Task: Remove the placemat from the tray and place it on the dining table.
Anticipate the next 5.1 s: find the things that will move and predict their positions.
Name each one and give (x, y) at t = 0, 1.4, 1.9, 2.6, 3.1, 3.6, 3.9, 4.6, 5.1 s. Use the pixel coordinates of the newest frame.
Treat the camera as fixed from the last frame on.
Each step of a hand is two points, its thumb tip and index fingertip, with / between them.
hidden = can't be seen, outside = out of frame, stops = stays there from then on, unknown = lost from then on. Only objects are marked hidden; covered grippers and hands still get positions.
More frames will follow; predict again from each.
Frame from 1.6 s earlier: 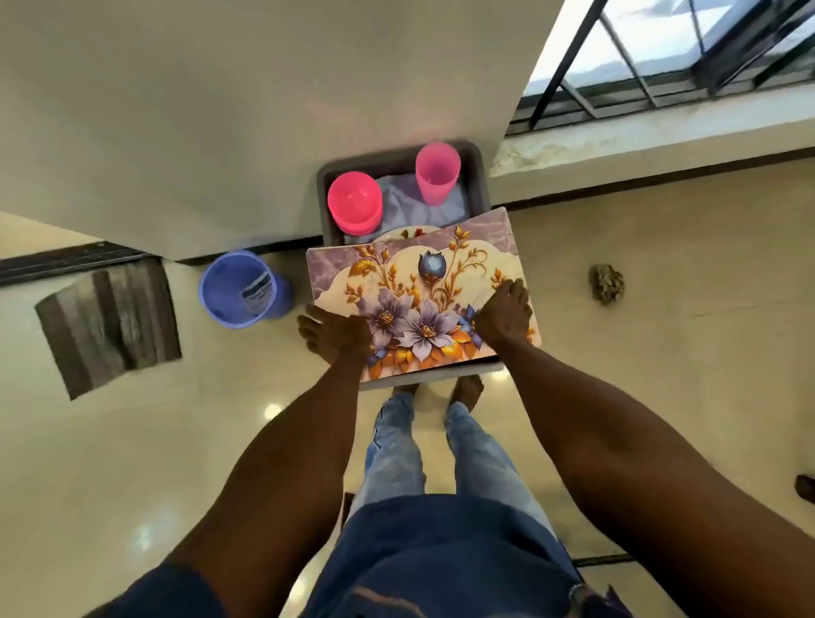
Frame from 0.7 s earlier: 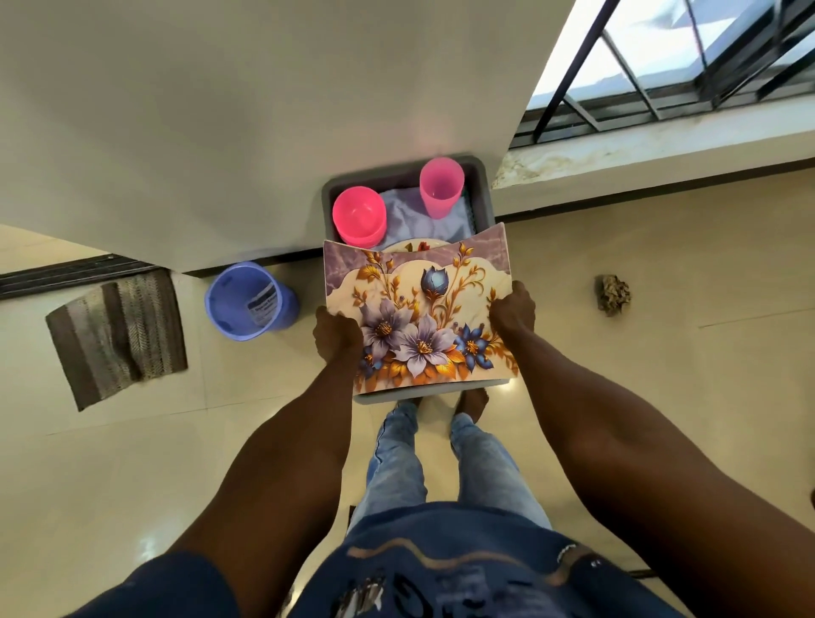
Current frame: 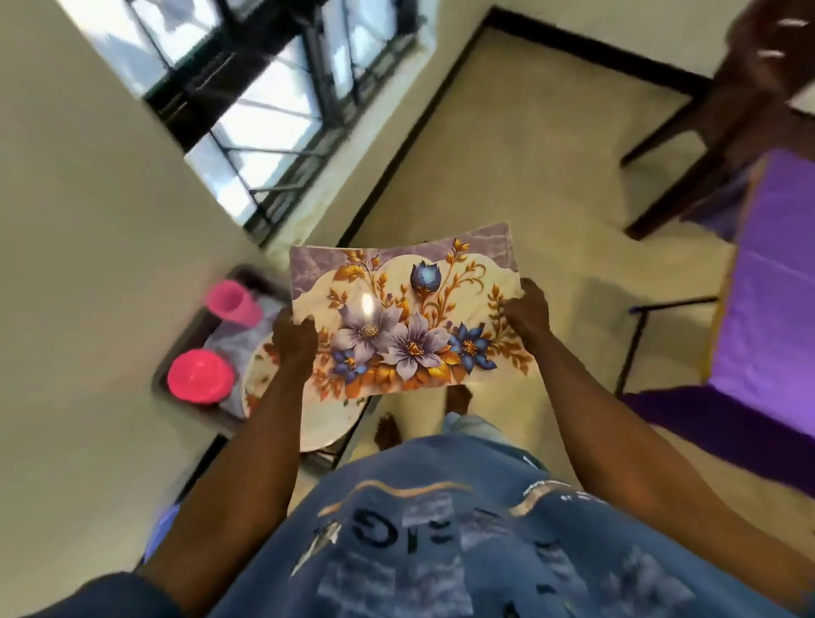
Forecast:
floral placemat: (410, 319) outside outside outside outside outside outside outside outside
left hand: (309, 319)/(302, 313) (759, 273)/(746, 259) (801, 306)/(783, 293) (813, 354)/(794, 345) (804, 344)/(783, 333) (790, 344)/(776, 340) (787, 346)/(773, 345) (798, 353)/(781, 345) outside/(790, 351)
right hand: (507, 302)/(510, 288) outside outside outside outside outside outside outside outside

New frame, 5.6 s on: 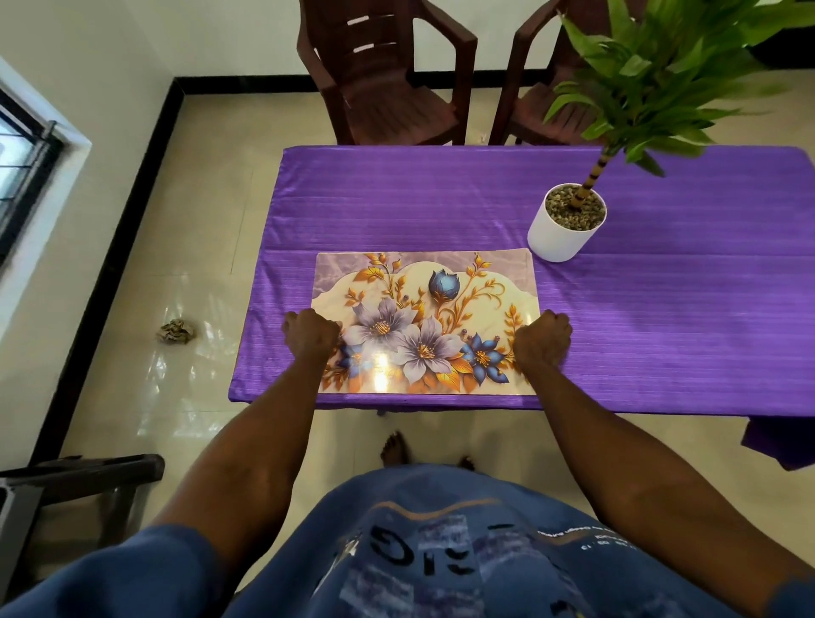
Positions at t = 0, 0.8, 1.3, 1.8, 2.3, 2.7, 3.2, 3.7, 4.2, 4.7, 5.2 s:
floral placemat: (427, 321) (432, 320) (495, 322) (647, 329) (680, 320) (676, 333) (669, 329) (669, 328) (657, 326) stops
left hand: (335, 322)/(314, 324) (338, 324)/(299, 307) (393, 305)/(375, 287) (593, 325)/(579, 288) (651, 302)/(634, 273) (650, 310)/(631, 291) (656, 333)/(634, 319) (661, 336)/(638, 317) (650, 337)/(625, 317) (647, 336)/(623, 314) (655, 335)/(630, 314)
right hand: (530, 326)/(545, 322) (522, 314)/(524, 304) (605, 336)/(608, 328) outside outside outside outside outside (810, 336)/(813, 314) (811, 336)/outside outside

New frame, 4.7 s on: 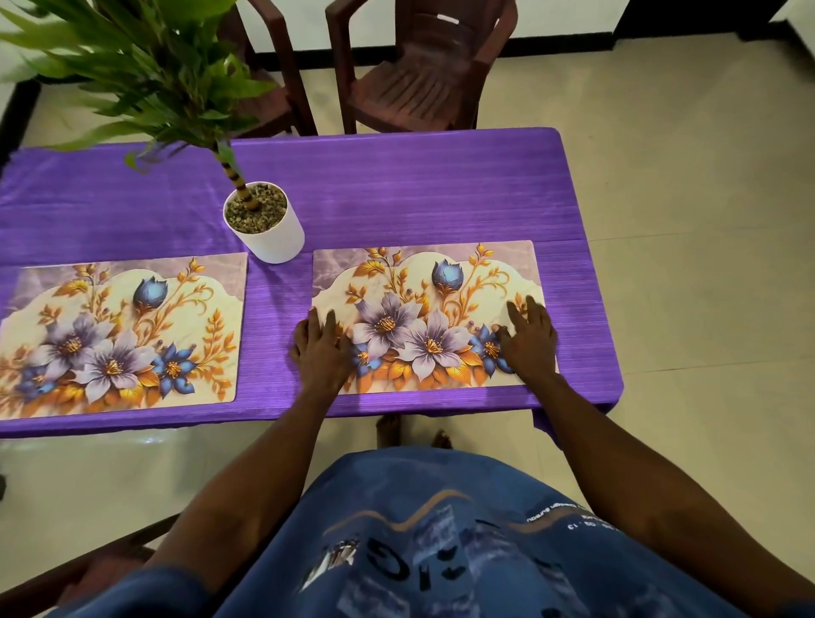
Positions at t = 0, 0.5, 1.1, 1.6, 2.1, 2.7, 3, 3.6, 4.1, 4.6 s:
floral placemat: (427, 316) (432, 317) (427, 314) (424, 317) (421, 318) (443, 315) stops
floral placemat: (124, 334) (124, 334) (124, 334) (124, 334) (124, 334) (124, 334) (124, 334) (124, 334) (124, 334) (206, 322)
left hand: (345, 337)/(330, 315) (351, 336)/(336, 315) (342, 334)/(327, 314) (341, 341)/(323, 320) (338, 345)/(319, 323) (230, 367)/(223, 354) (98, 406)/(94, 392) (11, 370)/(3, 355) outside outside
right hand: (501, 327)/(515, 304) (508, 327)/(522, 303) (500, 329)/(513, 305) (498, 334)/(511, 309) (495, 335)/(511, 309) (349, 340)/(353, 321) (205, 365)/(208, 347) (107, 345)/(107, 317) (94, 361)/(88, 318) (92, 350)/(87, 315)

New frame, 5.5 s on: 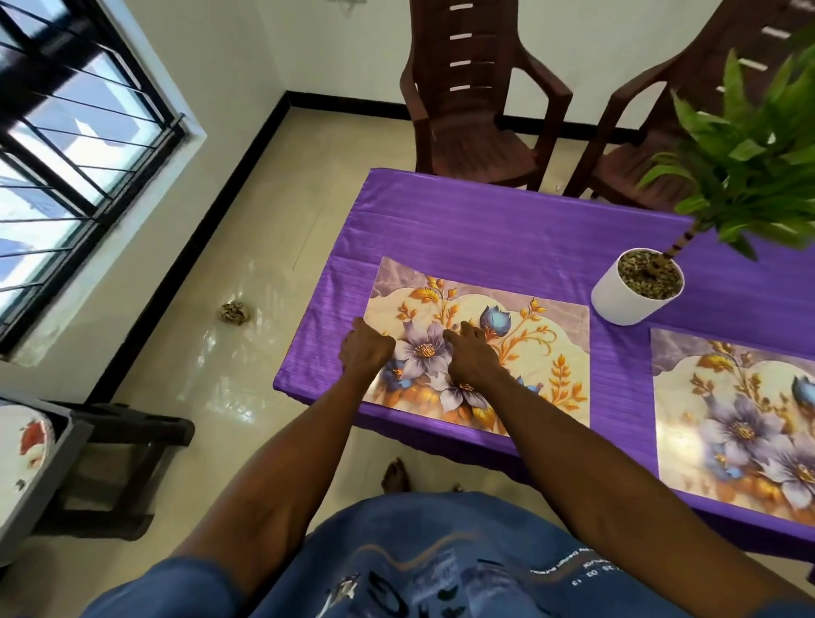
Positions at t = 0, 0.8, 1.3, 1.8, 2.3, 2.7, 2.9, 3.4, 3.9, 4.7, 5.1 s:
floral placemat: (474, 348) (468, 348) (310, 288) (183, 246) (217, 198) (305, 137) (348, 133) (392, 136) (440, 168) (477, 230) (480, 235)
left hand: (388, 345)/(363, 329) (382, 334)/(382, 327) (214, 322)/(226, 324) (102, 266)/(105, 258) (160, 194)/(160, 191) (245, 107)/(250, 102) (290, 89)/(298, 85) (363, 54)/(375, 66) (454, 66)/(467, 71) (548, 161)/(570, 184) (567, 204)/(585, 219)
right hand: (457, 375)/(449, 332) (445, 357)/(455, 329) (381, 266)/(404, 242) (258, 215)/(269, 211) (276, 186)/(283, 183) (343, 128)/(355, 127) (371, 126)/(385, 128) (368, 133)/(380, 140) (390, 168)/(396, 180) (395, 220)/(390, 234) (403, 211)/(391, 225)

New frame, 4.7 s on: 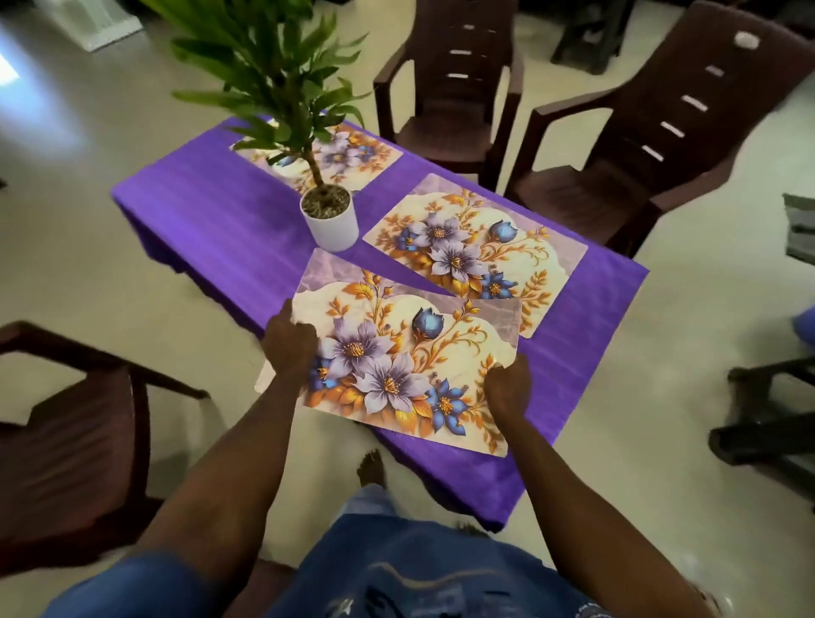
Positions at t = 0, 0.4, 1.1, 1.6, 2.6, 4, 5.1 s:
floral placemat: (397, 354) (391, 348) (393, 352) (408, 362) (405, 358) (403, 355) (189, 254)
left hand: (301, 329)/(297, 303) (309, 302)/(306, 285) (318, 303)/(316, 291) (340, 307)/(336, 298) (339, 304)/(334, 295) (335, 298)/(334, 282) (116, 202)/(125, 198)
right hand: (502, 368)/(510, 359) (484, 386)/(504, 378) (478, 401)/(498, 403) (487, 422)/(516, 418) (480, 419)/(505, 415) (474, 414)/(514, 407) (250, 271)/(258, 275)

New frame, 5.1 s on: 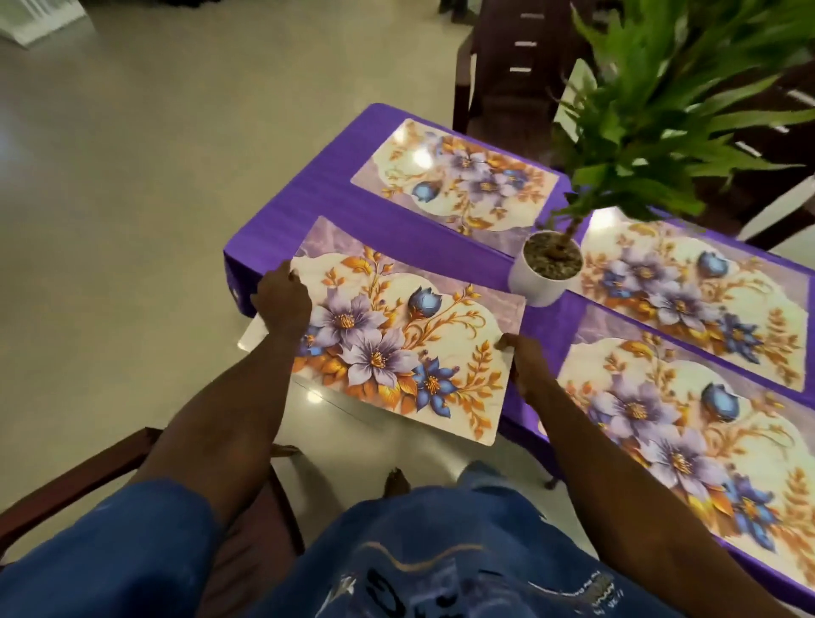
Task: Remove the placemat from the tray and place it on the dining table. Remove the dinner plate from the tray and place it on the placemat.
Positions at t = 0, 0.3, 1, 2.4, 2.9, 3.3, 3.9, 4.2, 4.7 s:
floral placemat: (397, 331) (378, 287) (350, 247) (344, 245) (345, 246) (346, 246) (338, 241) stops
left hand: (289, 273)/(289, 265) (284, 235)/(281, 226) (281, 202)/(277, 207) (283, 207)/(276, 202) (284, 206)/(276, 202) (286, 207)/(276, 203) (269, 193)/(264, 197) (234, 205)/(237, 205) (198, 205)/(201, 212)
right hand: (494, 349)/(489, 348) (466, 295)/(467, 295) (429, 276)/(442, 279) (423, 278)/(446, 274) (424, 280)/(447, 275) (424, 281)/(448, 275) (425, 269)/(453, 265) (351, 243)/(362, 240) (225, 198)/(229, 197)

